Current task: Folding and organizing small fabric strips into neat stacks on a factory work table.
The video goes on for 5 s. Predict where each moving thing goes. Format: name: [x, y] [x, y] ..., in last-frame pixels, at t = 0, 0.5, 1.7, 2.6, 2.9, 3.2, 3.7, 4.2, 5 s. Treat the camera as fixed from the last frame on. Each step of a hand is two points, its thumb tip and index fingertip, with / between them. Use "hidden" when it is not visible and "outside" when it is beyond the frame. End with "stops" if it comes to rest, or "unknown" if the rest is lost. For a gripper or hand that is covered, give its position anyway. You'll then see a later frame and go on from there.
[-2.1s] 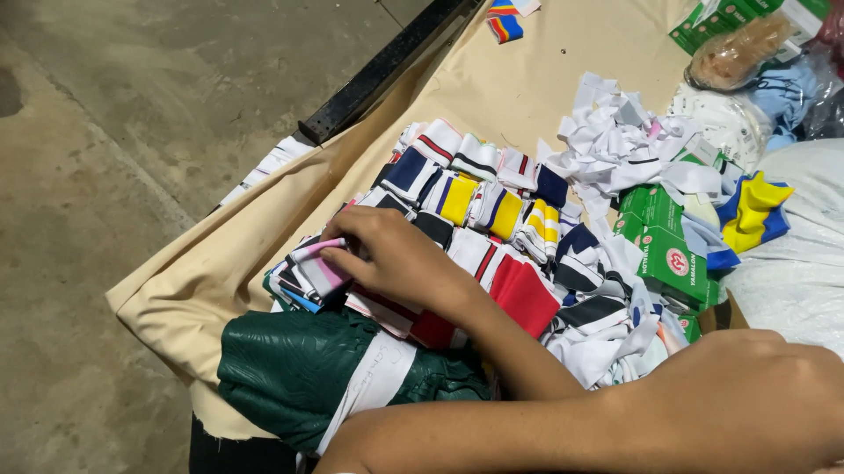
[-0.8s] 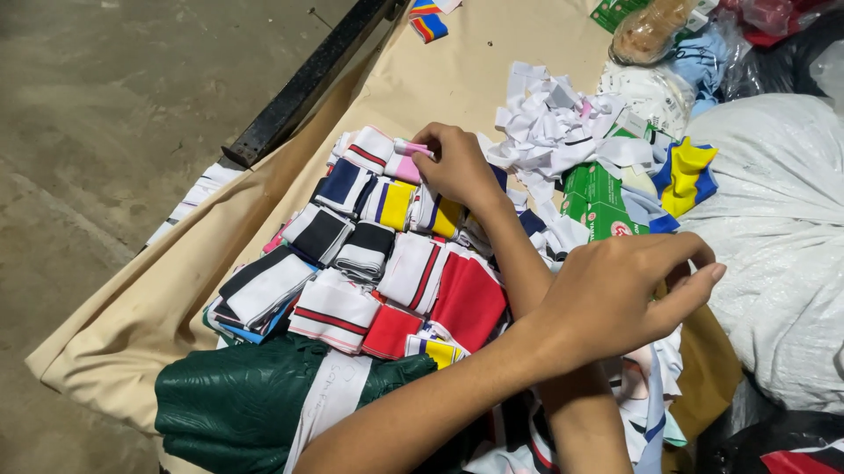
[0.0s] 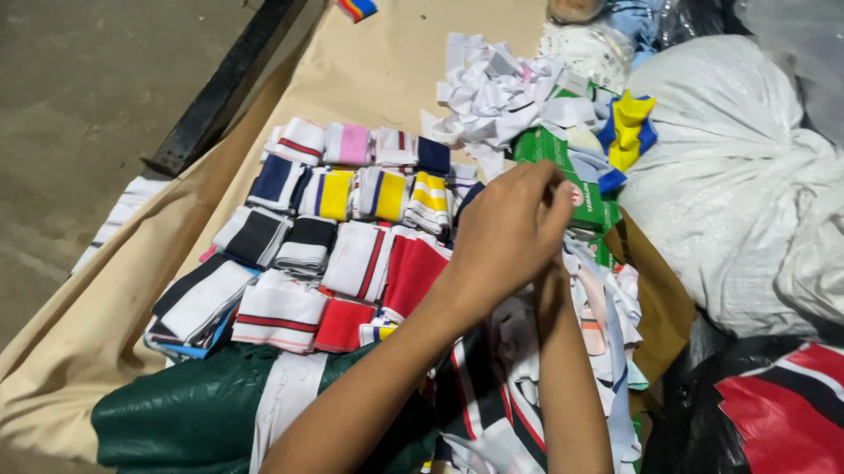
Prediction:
mint green fabric strip with black stripe: hidden hidden hidden hidden hidden hidden [592, 223] [619, 211] [719, 262]
bunch of white fabric scraps: hidden hidden hidden hidden hidden [565, 256] [551, 223] [552, 219] [584, 257]
heap of mixed fabric scraps: [541, 329] [577, 341] [556, 346] [560, 348] [565, 350] [565, 356] [550, 327] stops
left hand: [569, 193]/[563, 196] [529, 312]/[543, 275] [511, 298]/[539, 251] [574, 293]/[565, 276] [572, 319]/[549, 279] [560, 263]/[561, 241] [550, 221]/[554, 214] [566, 218]/[549, 200] [644, 305]/[565, 316]
right hand: [509, 193]/[508, 188] [554, 339]/[590, 256] [559, 291]/[606, 284] [609, 328]/[613, 302] [636, 318]/[652, 287] [616, 296]/[640, 252] [611, 236]/[598, 235] [655, 216]/[631, 212] [736, 213]/[750, 186]

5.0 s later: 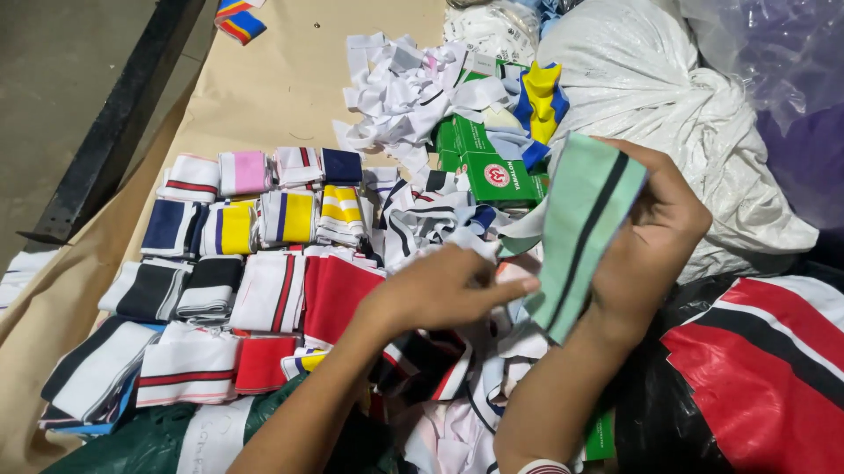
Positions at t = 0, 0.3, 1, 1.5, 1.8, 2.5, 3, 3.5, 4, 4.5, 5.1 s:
mint green fabric strip with black stripe: [585, 230] [484, 193] [369, 145] [469, 240] [451, 203] [487, 197] [512, 193] [522, 189] [516, 193] [511, 197] [496, 191]
bunch of white fabric scraps: [472, 250] [460, 237] [428, 203] [501, 227] [485, 237] [484, 234] [486, 232] [480, 227] [482, 236] [451, 233] [453, 206]
left hand: [537, 287]/[469, 314] [511, 241]/[499, 170] [417, 155]/[449, 163] [459, 272]/[441, 253] [487, 220]/[477, 213] [511, 261]/[472, 216] [445, 218]/[454, 167] [460, 233]/[469, 168] [443, 222]/[474, 178] [418, 188]/[459, 187] [407, 161]/[461, 142]
right hand: [589, 177]/[594, 147] [510, 175]/[501, 163] [473, 256]/[458, 249] [535, 235]/[522, 223] [500, 260]/[494, 197] [521, 207]/[502, 200] [548, 192]/[533, 187] [554, 198]/[551, 183] [514, 206]/[504, 194] [567, 188]/[560, 182] [532, 206]/[516, 200]

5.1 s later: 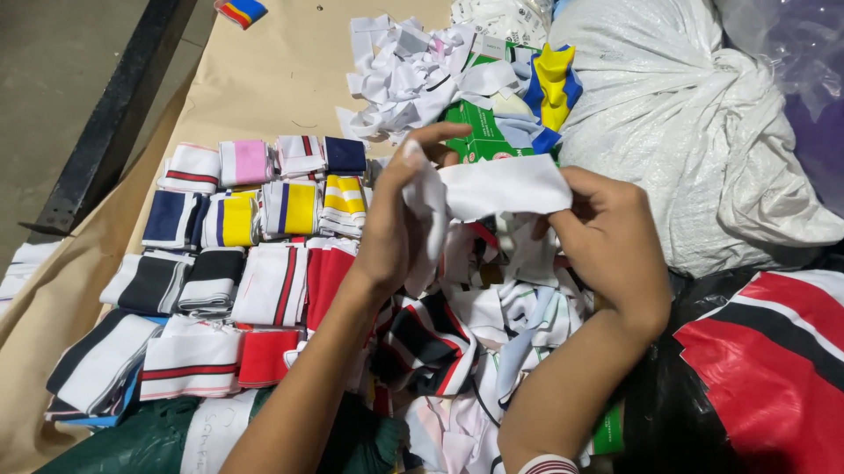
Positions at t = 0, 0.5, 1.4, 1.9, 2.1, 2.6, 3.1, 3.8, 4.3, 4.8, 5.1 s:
mint green fabric strip with black stripe: [508, 182] [489, 176] stops
bunch of white fabric scraps: [462, 198] [486, 208] [521, 237] [457, 182] [439, 183] [498, 202] [421, 165] [484, 181] [415, 159] [472, 220] [475, 216]
left hand: [414, 150]/[472, 130] [460, 234]/[463, 236] [510, 267]/[523, 259] [435, 152]/[469, 167] [412, 135]/[443, 150] [482, 211]/[501, 219] [399, 151]/[442, 175] [501, 213]/[508, 214] [454, 155]/[471, 173] [471, 240]/[483, 233] [482, 209]/[458, 239]
right hand: [545, 198]/[528, 191] [493, 193]/[492, 178] [584, 144]/[549, 157] [464, 258]/[464, 221] [527, 208]/[492, 198] [541, 181]/[543, 147] [496, 214]/[471, 210] [520, 188]/[518, 158] [525, 177]/[506, 176] [477, 290]/[469, 157] [486, 252]/[480, 195]

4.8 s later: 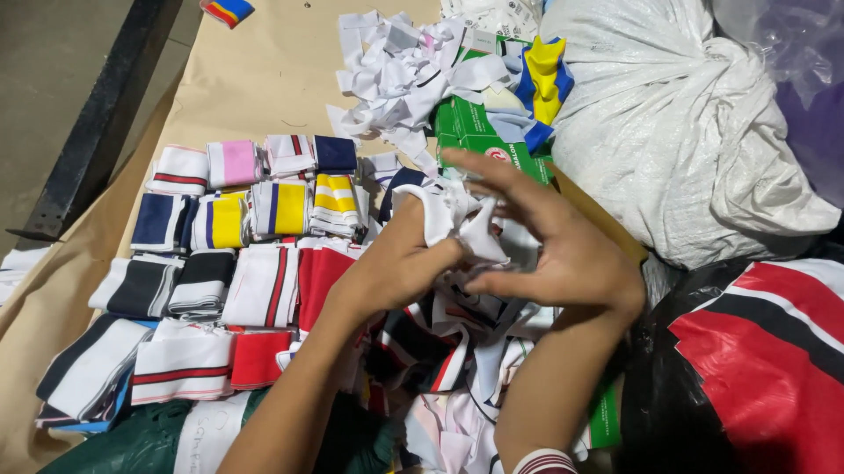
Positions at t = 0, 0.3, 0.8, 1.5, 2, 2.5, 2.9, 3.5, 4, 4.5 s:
bunch of white fabric scraps: [459, 217] [464, 213] [477, 240] [420, 180] [436, 151] [441, 204] [463, 205] [451, 166] [522, 134] [473, 156]
left hand: [459, 238]/[471, 230] [470, 206]/[447, 237] [484, 211]/[486, 248] [420, 137]/[445, 149] [406, 133]/[406, 123] [442, 159]/[451, 205] [440, 164]/[469, 170] [446, 164]/[451, 150] [427, 170]/[434, 177] [421, 129]/[445, 164]
right hand: [465, 288]/[452, 155] [476, 249]/[469, 192] [464, 261]/[433, 201] [430, 228]/[454, 110] [482, 166]/[463, 142] [451, 246]/[429, 169] [467, 209]/[430, 150] [453, 194]/[437, 118] [529, 141]/[534, 92] [458, 178]/[444, 136]

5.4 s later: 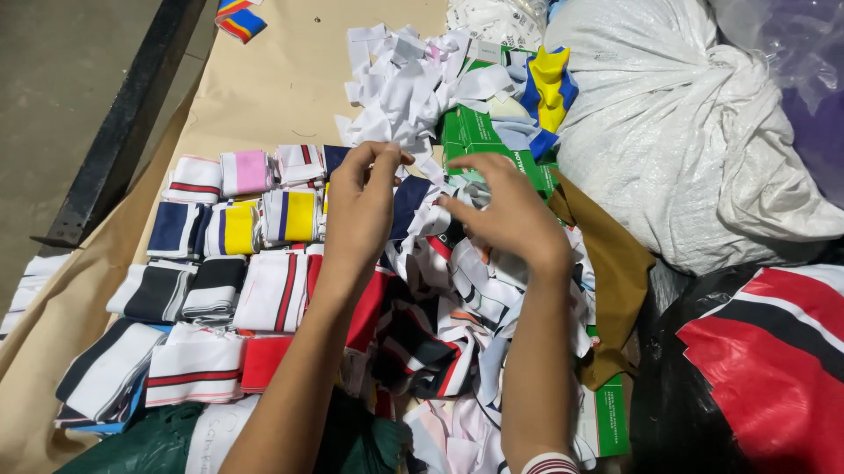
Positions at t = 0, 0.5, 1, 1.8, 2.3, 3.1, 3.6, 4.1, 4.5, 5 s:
white fabric strip with red stripe: hidden hidden hidden hidden hidden [431, 195] [460, 187] [489, 207] [516, 152] [459, 168]
black fabric strip with red and white stripes: [426, 349] [426, 349] [426, 349] [440, 296] [439, 295] [432, 313] stops
heap of mixed fabric scraps: [487, 312] [498, 292] [483, 292] [489, 302] [490, 305] [489, 312] stops
left hand: [393, 148]/[411, 161] [397, 151]/[418, 165] [392, 148]/[413, 162] [430, 161]/[436, 181] [413, 174]/[424, 178] [430, 183]/[426, 166] [403, 137]/[448, 160] [475, 185]/[492, 165] [446, 176]/[477, 154] [436, 161]/[453, 179]
right hand: [444, 202]/[449, 163] [410, 247]/[397, 212] [464, 235]/[473, 198] [493, 249]/[493, 242] [440, 232]/[449, 194] [437, 218]/[435, 176] [478, 163]/[467, 144] [483, 181]/[495, 159] [556, 161]/[559, 138] [520, 162]/[488, 126]

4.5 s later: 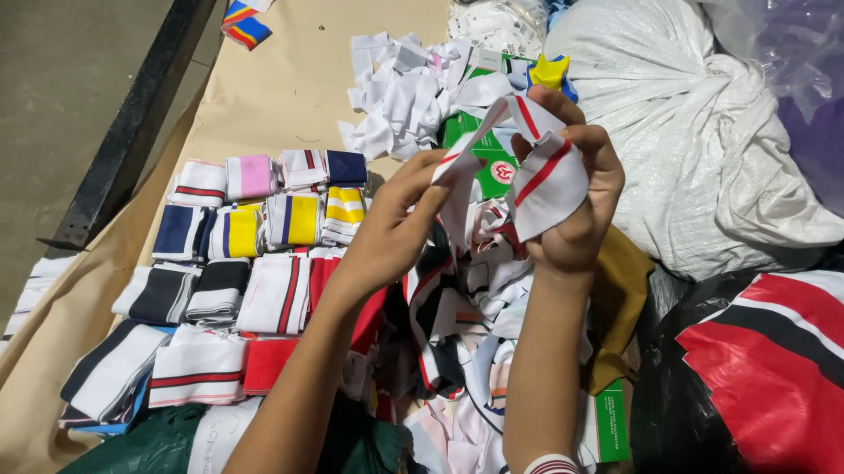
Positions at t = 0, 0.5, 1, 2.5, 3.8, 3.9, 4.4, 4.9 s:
white fabric strip with red stripe: [514, 158] [459, 174] [473, 185] [385, 158] [454, 171] [454, 173] [425, 165] [415, 163]
left hand: [445, 181]/[476, 159] [435, 167]/[452, 184] [475, 199]/[464, 233] [381, 144]/[381, 116] [447, 170]/[452, 176] [441, 174]/[451, 182] [407, 152]/[432, 161] [410, 149]/[425, 145]
right hand: [553, 167]/[556, 144] [519, 168]/[487, 132] [548, 127]/[528, 99] [429, 169]/[420, 180] [465, 141]/[480, 163] [460, 144]/[485, 169] [428, 164]/[445, 153] [432, 162]/[452, 161]

